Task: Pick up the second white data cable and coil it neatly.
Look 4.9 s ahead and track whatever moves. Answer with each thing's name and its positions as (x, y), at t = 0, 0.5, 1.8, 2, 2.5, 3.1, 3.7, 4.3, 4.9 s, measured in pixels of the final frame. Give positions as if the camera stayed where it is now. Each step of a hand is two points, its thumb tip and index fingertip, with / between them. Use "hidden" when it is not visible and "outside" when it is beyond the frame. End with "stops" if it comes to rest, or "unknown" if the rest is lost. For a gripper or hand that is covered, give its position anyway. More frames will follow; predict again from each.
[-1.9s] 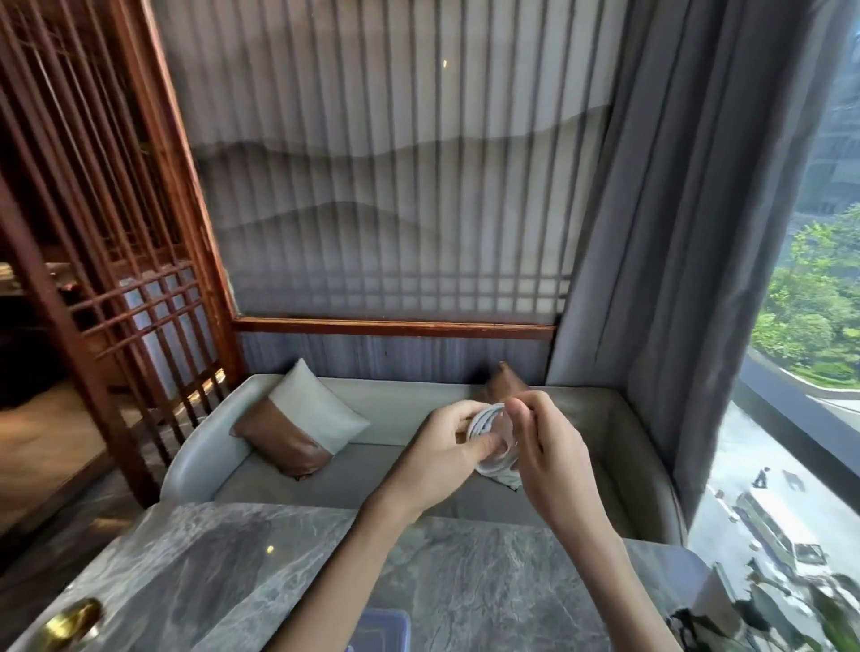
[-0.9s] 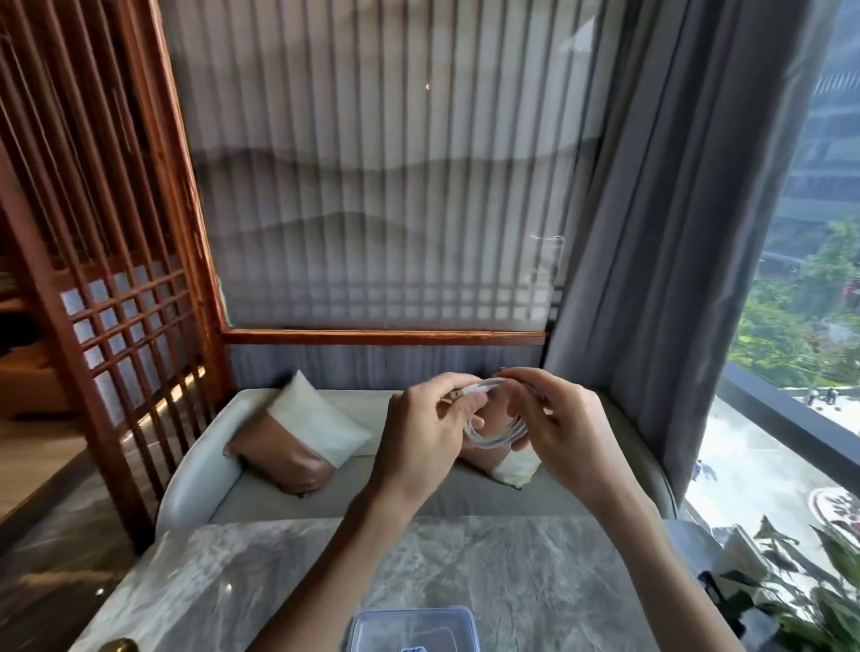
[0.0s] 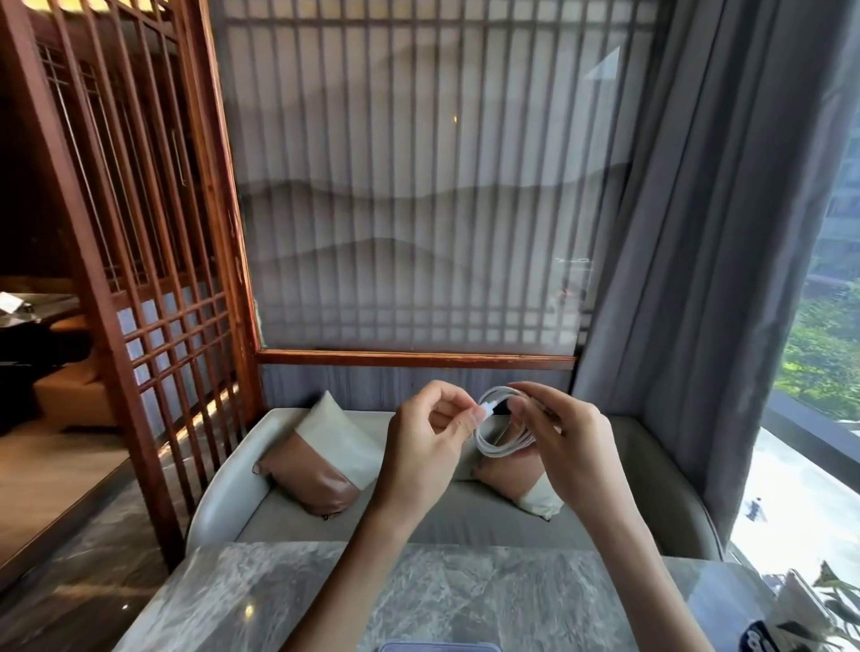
white data cable: (505, 422) (519, 430) (503, 448) (499, 448) (491, 454) (500, 462) (507, 454) (524, 427) (503, 435)
left hand: (486, 406)/(476, 413) (520, 424)/(507, 409) (499, 434)/(511, 432) (516, 446)/(509, 430) (498, 439)/(504, 439) (474, 448)/(481, 450) (481, 448)/(485, 472) (507, 437)/(514, 409) (494, 429)/(506, 411)
right hand: (516, 401)/(504, 399) (535, 410)/(521, 410) (516, 415)/(491, 409) (510, 426)/(492, 408) (500, 425)/(488, 423) (495, 423)/(492, 424) (513, 416)/(515, 420) (554, 394)/(553, 403) (509, 431)/(480, 424)

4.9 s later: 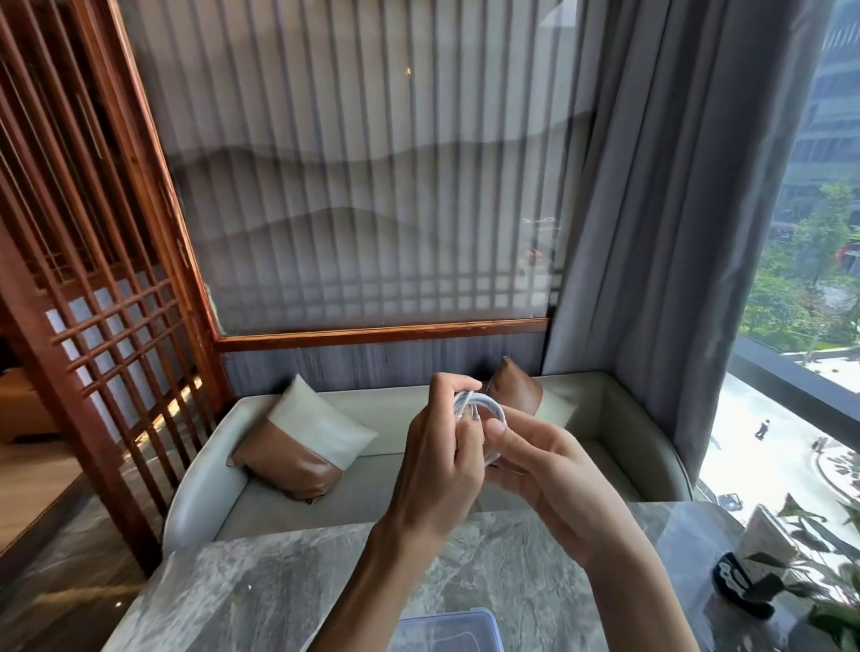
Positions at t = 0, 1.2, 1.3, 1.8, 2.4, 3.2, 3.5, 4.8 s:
white data cable: (481, 422) (500, 436) (504, 437) (509, 427) (527, 398) (530, 425) (528, 436) (493, 461)
left hand: (470, 416)/(483, 395) (483, 421)/(504, 412) (486, 420)/(506, 408) (487, 419)/(519, 391) (525, 417)/(537, 383) (541, 432)/(558, 387) (540, 448)/(550, 391) (487, 450)/(502, 419)
right hand: (487, 418)/(455, 411) (513, 424)/(481, 414) (513, 427)/(485, 407) (517, 444)/(486, 399) (560, 385)/(549, 367) (556, 368)/(520, 362) (552, 376)/(514, 360) (524, 478)/(499, 449)

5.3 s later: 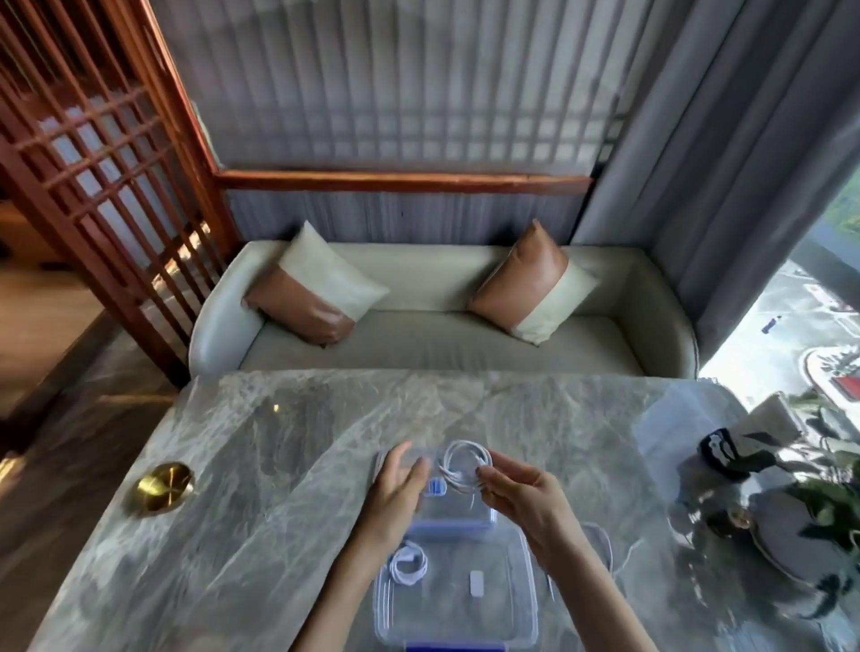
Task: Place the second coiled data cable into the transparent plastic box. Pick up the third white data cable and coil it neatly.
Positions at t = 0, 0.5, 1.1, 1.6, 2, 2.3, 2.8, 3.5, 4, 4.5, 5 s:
white data cable: (465, 465) (448, 553) (438, 557) (438, 557) (438, 557) (438, 557) hidden hidden hidden hidden hidden
white data cable: (598, 548) (598, 548) (598, 548) (593, 552) (616, 560) (644, 444) (778, 292) (672, 184) (786, 137) (723, 144) (616, 130)
left hand: (428, 461)/(420, 440) (376, 616)/(373, 571) (400, 571)/(383, 529) (568, 541)/(580, 542) (620, 559)/(621, 564) (598, 416)/(613, 427) (767, 149)/(764, 183) outside (766, 139)/(823, 114) (681, 187)/(716, 124) (609, 152)/(637, 109)
right hand: (479, 472)/(470, 456) (456, 570)/(457, 560) (473, 557)/(468, 549) (582, 569)/(588, 573) (624, 564)/(619, 557) (690, 484)/(691, 476) (752, 242)/(738, 261) (634, 286)/(611, 311) outside/(819, 29) (839, 50)/(777, 79) (591, 288)/(590, 317)

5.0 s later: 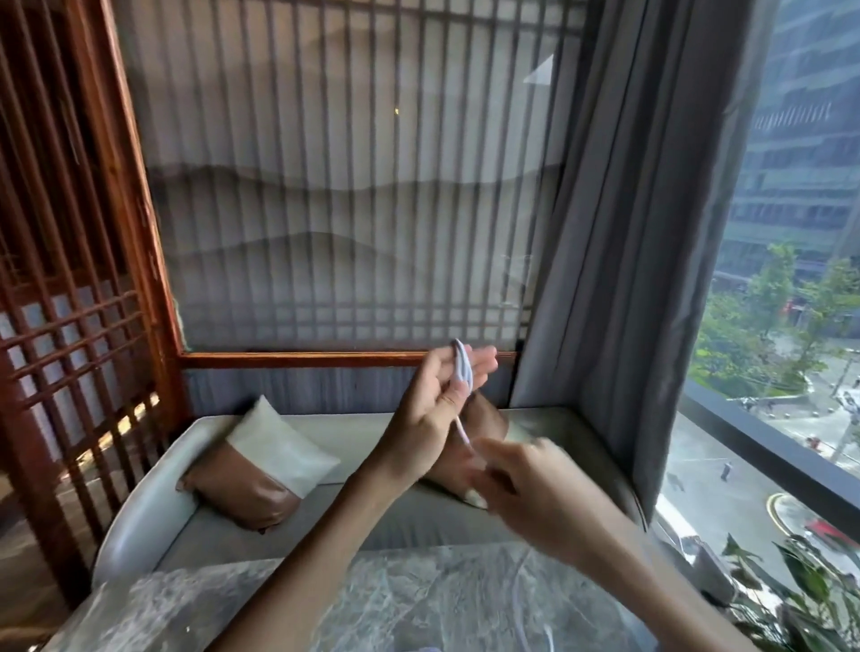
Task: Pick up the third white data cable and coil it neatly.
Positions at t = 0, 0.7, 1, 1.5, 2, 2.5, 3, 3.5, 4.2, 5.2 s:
white data cable: (462, 368) (427, 359) (490, 410) (493, 464) (462, 448) (478, 476) (514, 474) (505, 480) (505, 495) (484, 499)
left hand: (465, 377)/(479, 352) (429, 360)/(438, 341) (489, 417)/(514, 391) (490, 460)/(514, 450) (457, 453)/(476, 438) (472, 478)/(516, 466) (458, 433)/(470, 437) (482, 426)/(492, 438) (517, 494)/(500, 462) (475, 508)/(495, 488)
right hand: (465, 466)/(465, 488) (446, 483)/(455, 496) (489, 359)/(491, 367) (504, 387)/(500, 400) (469, 473)/(464, 468) (487, 451)/(484, 440) (520, 432)/(517, 451) (510, 438)/(508, 454) (503, 447)/(496, 460) (487, 430)/(468, 448)

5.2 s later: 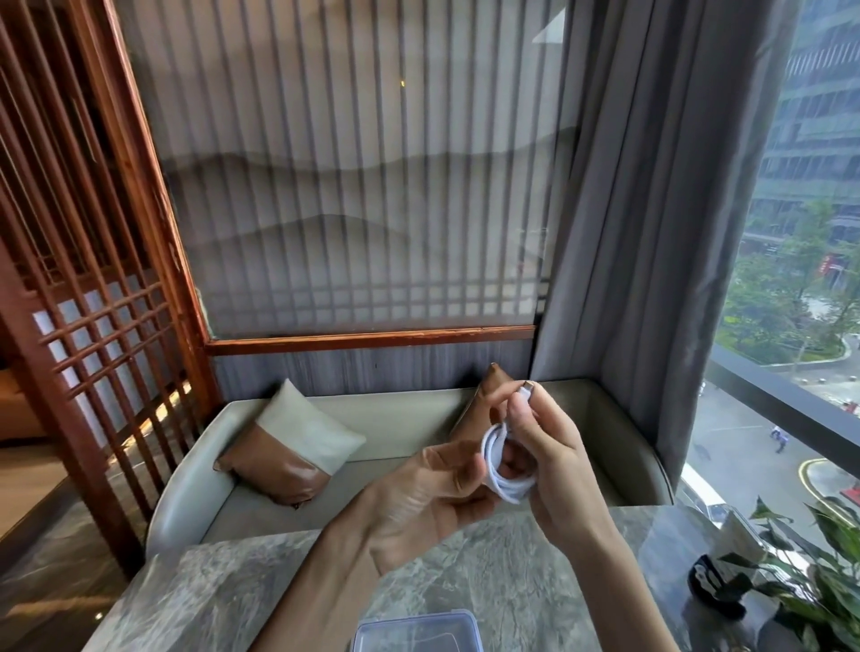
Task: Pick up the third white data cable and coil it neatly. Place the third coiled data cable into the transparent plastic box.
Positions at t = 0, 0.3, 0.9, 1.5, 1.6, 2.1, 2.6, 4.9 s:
white data cable: (508, 461) (514, 475) (537, 477) (511, 476) (493, 474) (463, 485) (442, 538) outside
left hand: (499, 470)/(518, 452) (522, 502)/(495, 485) (536, 486)/(521, 516) (498, 451)/(503, 481) (463, 446)/(482, 469) (448, 465)/(473, 462) (425, 520)/(442, 515) outside
right hand: (508, 396)/(489, 414) (507, 402)/(489, 426) (547, 401)/(523, 414) (517, 404)/(491, 397) (520, 409)/(489, 402) (503, 463)/(479, 450) (473, 513)/(457, 518) outside

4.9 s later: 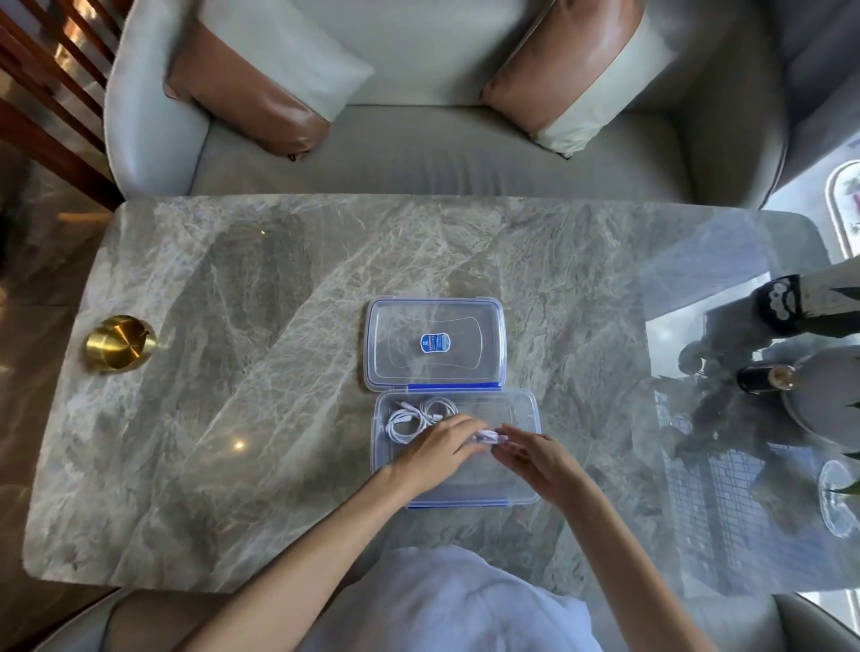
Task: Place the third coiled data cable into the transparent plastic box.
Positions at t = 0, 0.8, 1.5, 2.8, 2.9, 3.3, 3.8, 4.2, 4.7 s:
white data cable: (488, 437) (484, 417) (492, 424) (717, 266) (777, 268) (751, 272) (649, 259) (578, 260) (621, 281)
left hand: (480, 443)/(487, 427) (405, 427)/(407, 394) (485, 424)/(454, 389) (625, 262)/(585, 293) (622, 272)/(599, 312) (769, 274)/(644, 197) (636, 182)/(638, 197) (547, 201)/(562, 216) (590, 224)/(589, 216)
right hand: (498, 433)/(491, 436) (506, 417)/(487, 427) (494, 430)/(493, 442) (728, 220)/(688, 211) (764, 208)/(731, 196) (777, 220)/(757, 185) (823, 249)/(743, 141) (687, 287)/(646, 247) (774, 265)/(747, 248)

